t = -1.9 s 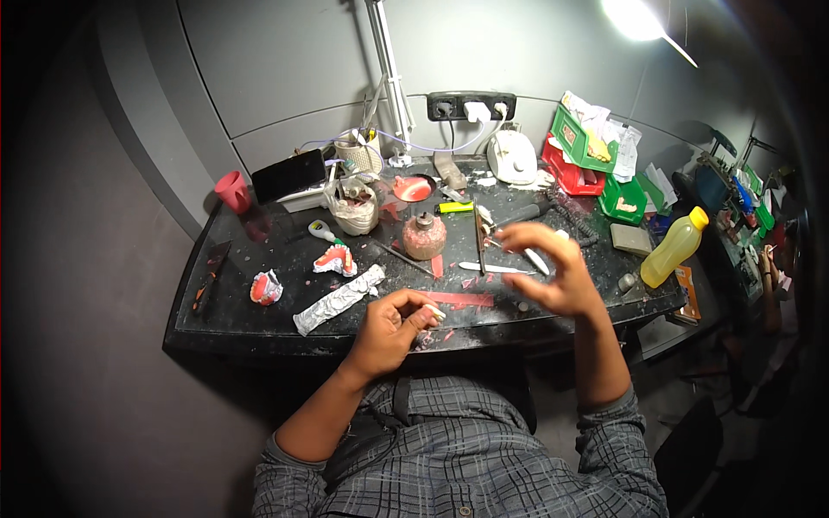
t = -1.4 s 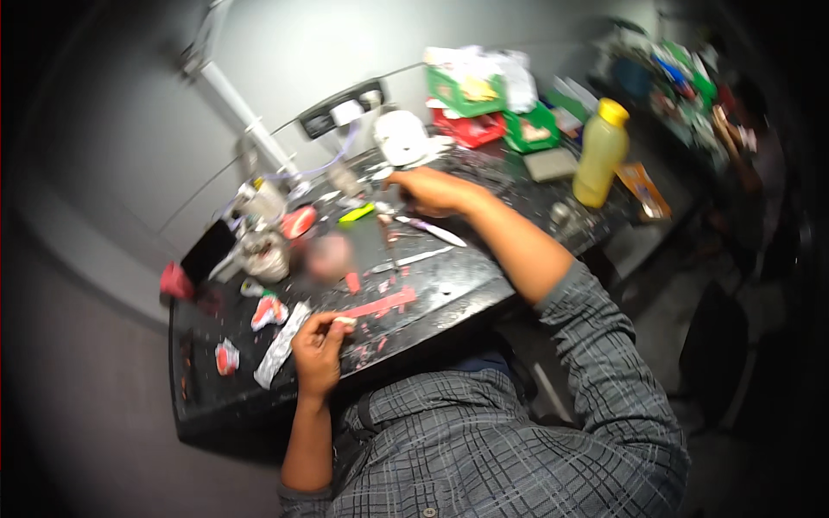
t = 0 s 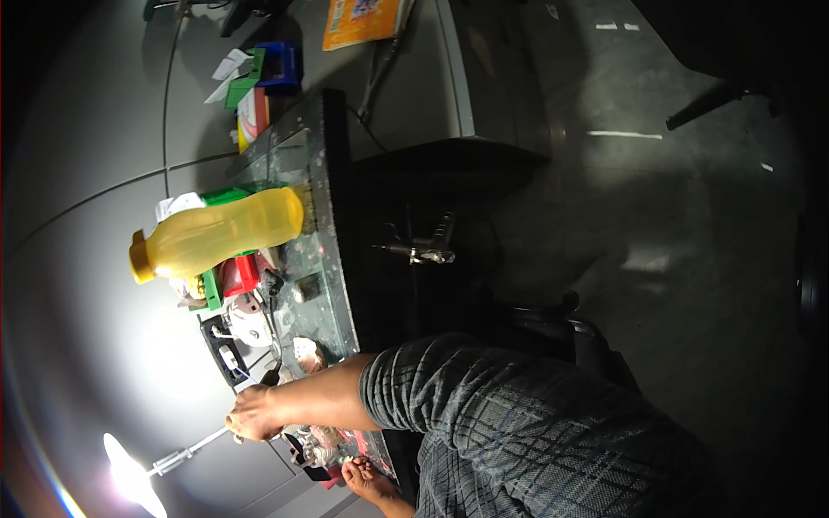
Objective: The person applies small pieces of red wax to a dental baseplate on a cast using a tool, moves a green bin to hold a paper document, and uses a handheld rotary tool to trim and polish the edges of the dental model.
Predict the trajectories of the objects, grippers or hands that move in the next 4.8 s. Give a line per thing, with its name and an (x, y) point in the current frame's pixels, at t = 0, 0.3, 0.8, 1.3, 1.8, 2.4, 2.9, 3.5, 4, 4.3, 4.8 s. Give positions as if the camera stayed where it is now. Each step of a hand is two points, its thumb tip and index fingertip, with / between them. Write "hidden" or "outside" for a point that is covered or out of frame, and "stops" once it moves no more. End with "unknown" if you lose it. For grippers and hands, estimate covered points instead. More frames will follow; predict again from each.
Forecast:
black rotary handpiece with grinding wheel: (263, 386) (245, 390) (261, 467) (274, 450) (286, 445) (291, 442) (283, 449) (289, 453) (291, 462) (286, 459) (292, 468)
small strip of white denture teeth: (350, 461) (347, 464) (306, 453) (253, 433) (267, 427) (272, 428) (262, 431) (267, 435) (271, 443) (266, 444) (271, 452)
thin black cable: (369, 132) (369, 132) hidden hidden hidden (640, 173) (563, 157) (580, 176) stops
left hand: (344, 463)/(348, 460) (344, 467)/(345, 463) (281, 460)/(283, 450) (257, 439)/(253, 433) (268, 431)/(269, 426) (272, 436)/(276, 431) (266, 439)/(266, 433) (269, 441)/(270, 434) (273, 447)/(271, 441) (267, 450)/(267, 445) (274, 457)/(272, 450)
right hand: (247, 434)/(240, 421) (235, 432)/(235, 424) (265, 476)/(253, 477) (221, 287)/(172, 277) (267, 101)/(232, 106) (668, 96)/(668, 80) (566, 185)/(570, 176) (570, 214)/(570, 199) (577, 232)/(577, 213) (559, 232)/(563, 218) (553, 228)/(557, 215)

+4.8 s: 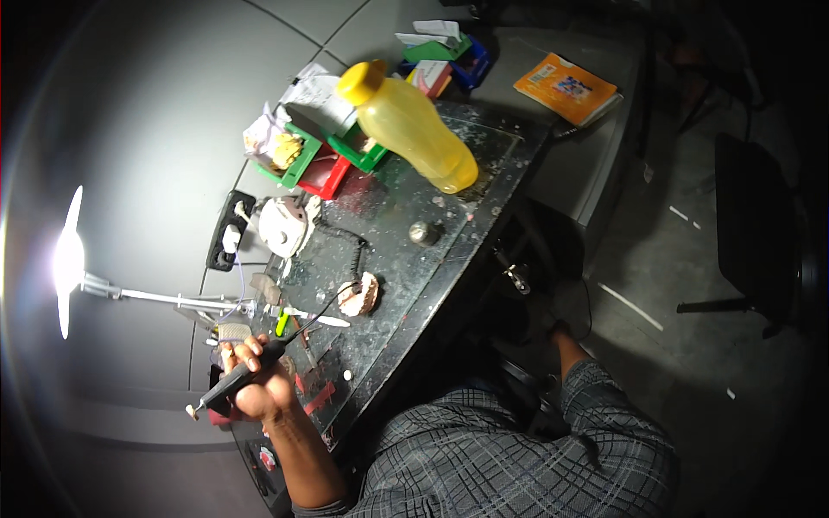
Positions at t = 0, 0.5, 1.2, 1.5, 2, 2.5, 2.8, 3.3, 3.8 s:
black rotary handpiece with grinding wheel: (236, 378) (260, 372) (263, 375) (270, 377) (284, 381) (292, 372) (294, 366) (254, 375) (295, 393)
small strip of white denture teeth: (225, 347) (247, 348) (252, 350) (257, 354) (268, 361) (276, 354) (271, 367) (265, 385) (288, 413)
thin black cable: (589, 311) (572, 352) (572, 352) hidden hidden hidden hidden hidden hidden
left hand: (223, 354)/(230, 346) (240, 352)/(250, 343) (244, 352)/(253, 346) (252, 351)/(258, 346) (263, 363)/(269, 359) (269, 355)/(275, 351) (279, 363)/(281, 348) (263, 387)/(271, 379) (281, 414)/(288, 410)
right hand: (545, 332)/(553, 326) (531, 326)/(543, 325) (509, 364)/(505, 355) (367, 316)/(363, 307) (297, 217)/(316, 188) (257, 230)/(262, 220) (276, 411)/(232, 381) (241, 380)/(228, 360) (302, 422)/(300, 395)

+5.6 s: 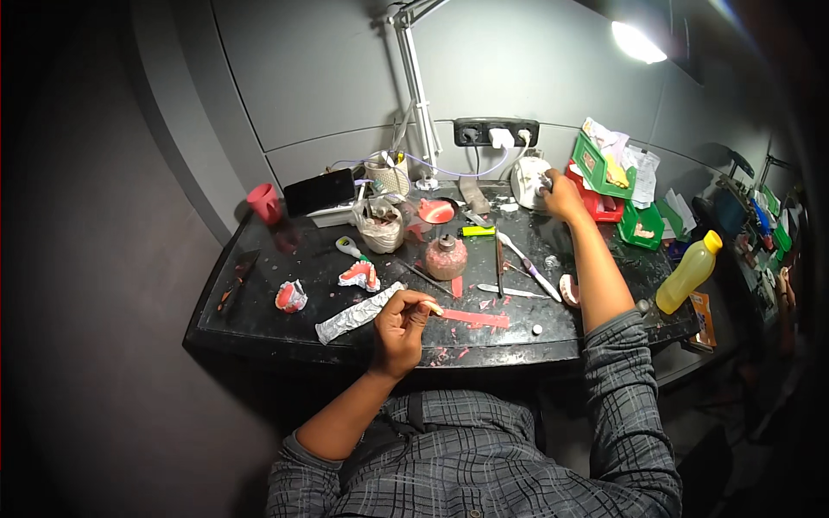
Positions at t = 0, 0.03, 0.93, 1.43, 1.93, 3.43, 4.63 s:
black rotary handpiece with grinding wheel: (548, 185) (548, 185) (476, 289) (480, 292) (487, 299) (463, 310) (465, 306)
small strip of white denture teeth: (433, 307) (434, 308) (423, 297) (419, 296) (419, 294) (434, 307) (432, 306)
right hand: (541, 187)/(544, 173) (541, 187)/(544, 173) (470, 319)/(444, 297) (469, 318)/(434, 293) (474, 324)/(434, 294) (445, 333)/(464, 315) (450, 329)/(460, 311)

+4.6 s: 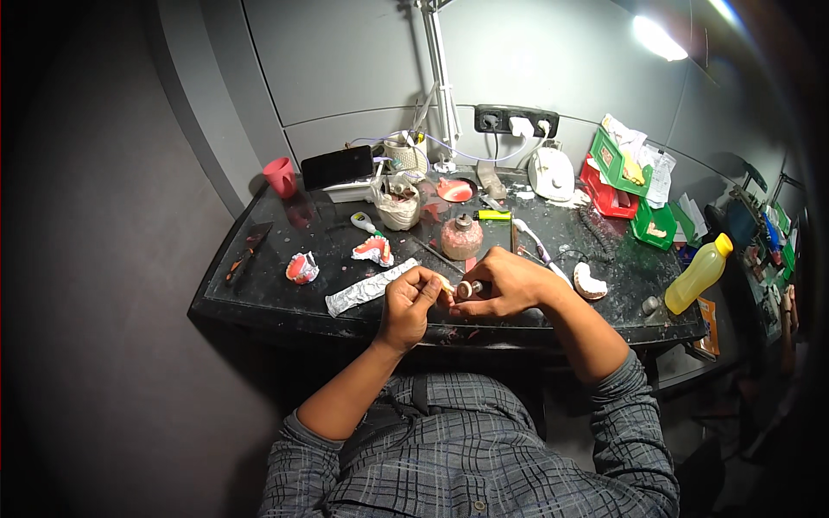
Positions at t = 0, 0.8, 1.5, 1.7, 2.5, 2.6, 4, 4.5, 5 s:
black rotary handpiece with grinding wheel: (481, 289) (484, 269) (476, 292) stops
right hand: (464, 310)/(474, 293) (461, 302)/(469, 280) (457, 324)/(482, 300) (459, 322)/(481, 300) (461, 323)/(479, 299) stops

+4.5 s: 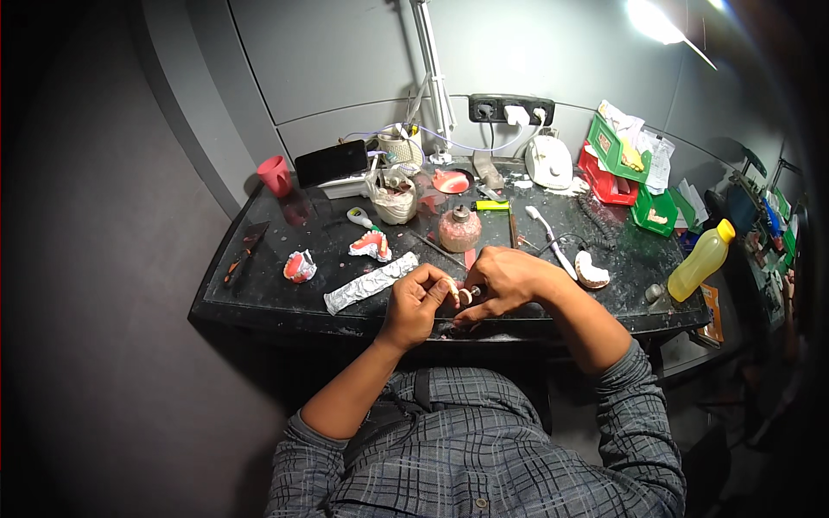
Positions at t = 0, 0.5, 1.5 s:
black rotary handpiece with grinding wheel: (479, 293) (479, 288) (491, 260)
small strip of white denture teeth: (453, 289) (454, 289) (439, 275)
left hand: (448, 280)/(454, 284) (450, 284)/(455, 286) (433, 282)/(434, 274)
right hand: (469, 319)/(486, 293) (466, 318)/(483, 292) (468, 290)/(491, 268)

